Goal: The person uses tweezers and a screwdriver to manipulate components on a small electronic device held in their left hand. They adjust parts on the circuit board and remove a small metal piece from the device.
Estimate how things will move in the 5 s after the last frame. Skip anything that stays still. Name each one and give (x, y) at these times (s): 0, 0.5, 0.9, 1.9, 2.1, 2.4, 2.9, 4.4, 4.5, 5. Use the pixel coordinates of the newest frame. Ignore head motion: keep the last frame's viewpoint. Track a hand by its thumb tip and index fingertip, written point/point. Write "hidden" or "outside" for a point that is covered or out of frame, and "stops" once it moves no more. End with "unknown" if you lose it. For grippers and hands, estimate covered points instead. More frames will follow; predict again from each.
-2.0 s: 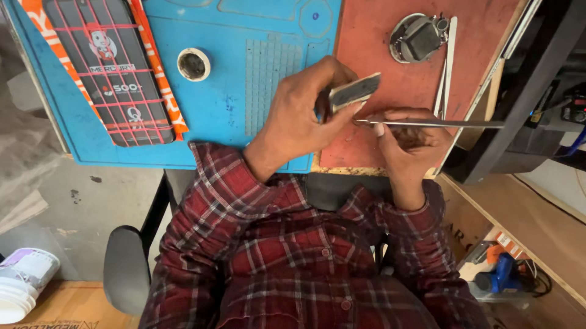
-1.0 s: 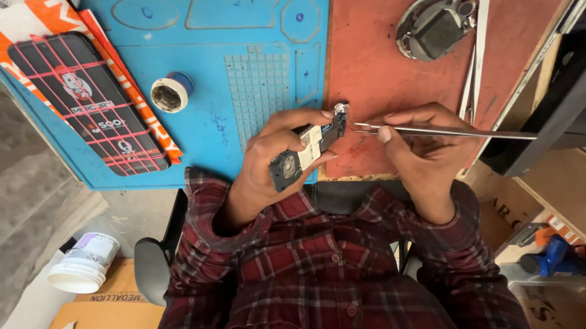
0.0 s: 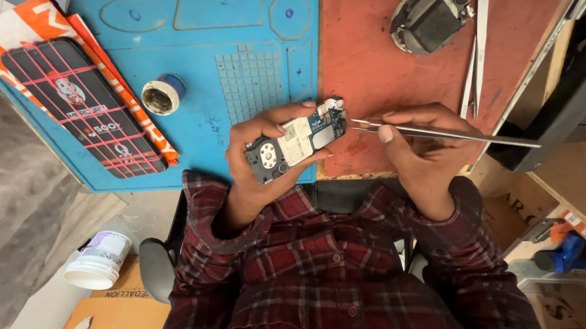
small phone circuit board: (296, 143) (309, 150) (308, 146) stops
curved-tip metal tweezers: (446, 134) (426, 165) (419, 167) stops
left hand: (328, 158)/(281, 130) (335, 162)/(295, 145) (328, 158)/(291, 140) (326, 158)/(290, 140) (328, 157)/(291, 138) (328, 158)/(291, 139) (326, 157)/(289, 141) (334, 154)/(296, 134) stops
right hand: (386, 126)/(396, 122) (392, 152)/(402, 137) (389, 154)/(396, 137) (382, 153)/(387, 137) (382, 155)/(386, 137) (382, 155)/(388, 137) stops

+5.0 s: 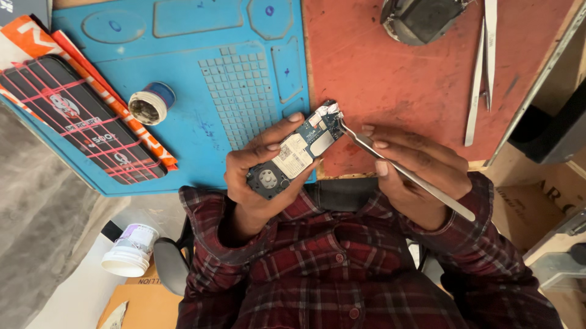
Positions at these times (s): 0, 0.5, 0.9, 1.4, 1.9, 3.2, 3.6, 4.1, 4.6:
small phone circuit board: (295, 153) (293, 153) (292, 153) (292, 153) (291, 154) (289, 153) (281, 165) outside hidden
curved-tip metal tweezers: (408, 174) (407, 174) (405, 174) (405, 174) (405, 175) (410, 172) (458, 163) (542, 202) hidden
left hand: (318, 163)/(276, 147) (318, 161)/(274, 146) (319, 158)/(271, 143) (317, 160)/(271, 146) (319, 160)/(271, 144) (315, 161)/(266, 146) (309, 176)/(243, 148) outside/(6, 319) outside
right hand: (375, 157)/(379, 141) (374, 160)/(378, 142) (371, 160)/(375, 143) (371, 161)/(376, 143) (370, 162)/(375, 144) (378, 160)/(383, 146) (453, 162)/(447, 139) (508, 209)/(582, 131) unknown

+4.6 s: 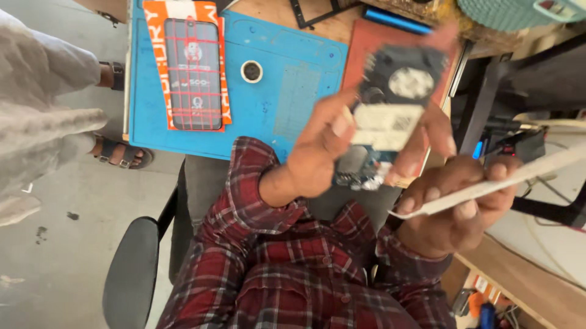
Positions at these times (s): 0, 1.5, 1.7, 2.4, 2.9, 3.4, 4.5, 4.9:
small phone circuit board: (389, 117) (412, 183) (412, 182) (411, 181) (411, 180) (407, 179) (407, 178) (414, 185)
curved-tip metal tweezers: (490, 186) (479, 216) (477, 216) (481, 214) stops
left hand: (340, 125)/(374, 106) (365, 191)/(426, 169) (366, 189)/(432, 170) (365, 190)/(425, 181) (363, 188)/(421, 183) (366, 188)/(418, 184) (367, 184)/(415, 188) (368, 195)/(432, 173)
right hand: (463, 196)/(490, 166) (438, 218)/(469, 200) (435, 219)/(464, 201) (431, 219)/(462, 200) (433, 217)/(461, 200) (434, 212)/(458, 201) (431, 213)/(458, 195) (438, 215)/(463, 197)

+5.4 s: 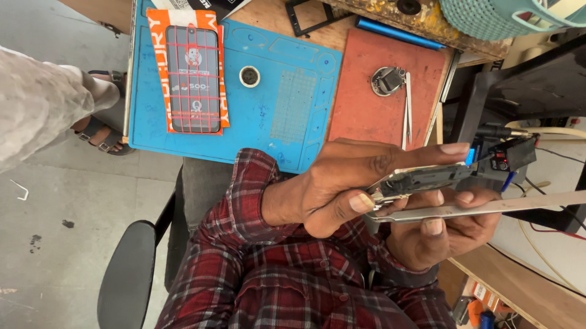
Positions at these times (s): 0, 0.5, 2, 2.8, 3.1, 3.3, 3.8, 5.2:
small phone circuit board: (415, 184) (415, 185) (414, 189) (350, 86) (365, 106) (378, 129) (363, 120) (363, 121)
curved-tip metal tweezers: (481, 207) (480, 207) (485, 207) (375, 119) (378, 125) (356, 85) stops
left hand: (367, 194)/(434, 170) (372, 193)/(437, 159) (365, 196)/(432, 161) (358, 88)/(355, 42) (363, 113)/(371, 95) (377, 127)/(385, 108) outside outside
right hand: (438, 217)/(462, 199) (436, 214)/(460, 199) (450, 216)/(472, 193) (385, 137)/(391, 131) (393, 135)/(403, 130) (379, 147)/(393, 115) (363, 137)/(371, 116) (364, 136)/(370, 117)

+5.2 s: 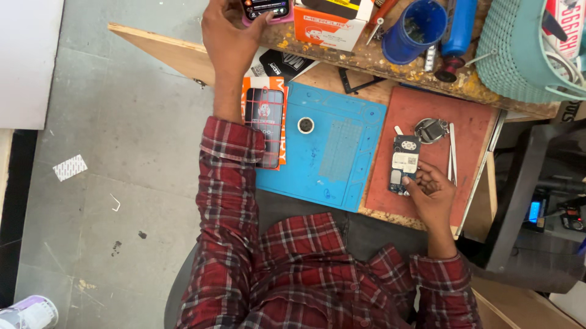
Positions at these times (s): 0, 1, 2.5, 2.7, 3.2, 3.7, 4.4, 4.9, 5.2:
left hand: (271, 9)/outside (266, 5)/outside (260, 5)/outside (264, 6)/outside outside unknown

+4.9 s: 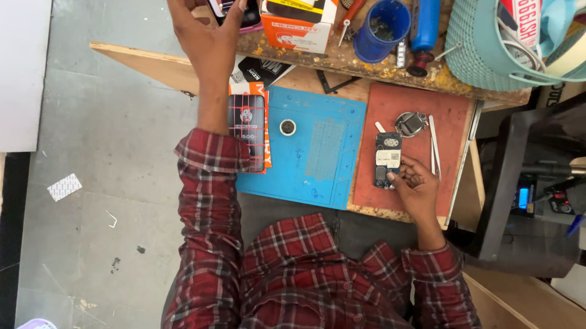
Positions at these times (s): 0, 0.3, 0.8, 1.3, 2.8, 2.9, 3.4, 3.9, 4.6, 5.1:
small phone circuit board: (387, 160) (386, 161) (392, 164) (390, 170) (358, 156) (359, 155) (348, 155) (354, 156) (363, 161) (375, 159)
blue-handled screwdriver-like soldering tool: (575, 226) (575, 226) (575, 226) (575, 226) hidden hidden (434, 196) (418, 196) (406, 192) (408, 191)
left hand: outside outside (211, 34)/(173, 22) (381, 172)/(380, 148) (358, 163)/(350, 158) (359, 162)/(351, 154) (352, 163)/(349, 133) (355, 164)/(355, 143) (364, 168)/(366, 151) (366, 169)/(373, 149)
right hand: (389, 174)/(396, 154) (389, 175)/(395, 156) (392, 176)/(398, 158) (388, 187)/(397, 165) unknown

